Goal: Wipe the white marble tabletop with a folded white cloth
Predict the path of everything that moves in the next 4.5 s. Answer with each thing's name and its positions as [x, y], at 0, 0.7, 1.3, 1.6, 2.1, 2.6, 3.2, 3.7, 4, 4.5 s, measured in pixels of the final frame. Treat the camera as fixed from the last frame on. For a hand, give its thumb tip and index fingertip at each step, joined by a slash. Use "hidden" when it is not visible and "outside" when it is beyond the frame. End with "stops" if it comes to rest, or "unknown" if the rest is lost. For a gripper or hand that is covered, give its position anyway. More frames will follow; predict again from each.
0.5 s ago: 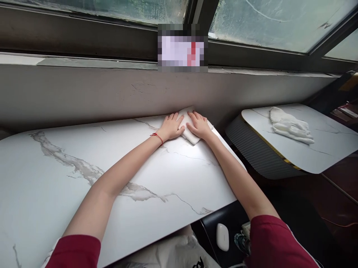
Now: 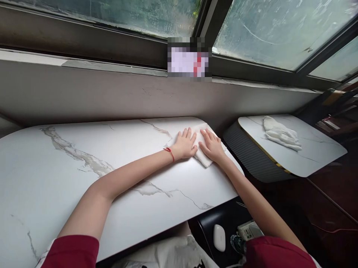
folded white cloth: [199, 145] [216, 177] [183, 130] [179, 128] [180, 128] [189, 174] [180, 176] [160, 138] [156, 131] [155, 131]
left hand: [196, 147]/[196, 133] [211, 178]/[209, 158] [178, 128]/[178, 121] [175, 125]/[175, 119] [175, 128]/[175, 119] [183, 175]/[182, 155] [175, 177]/[175, 158] [156, 138]/[155, 128] [152, 128]/[151, 121] [151, 128]/[150, 120]
right hand: [200, 142]/[200, 131] [213, 170]/[215, 154] [181, 127]/[185, 119] [177, 123]/[182, 118] [177, 126]/[183, 117] [189, 170]/[193, 152] [179, 173]/[186, 155] [158, 139]/[165, 126] [155, 130]/[160, 120] [154, 128]/[160, 119]

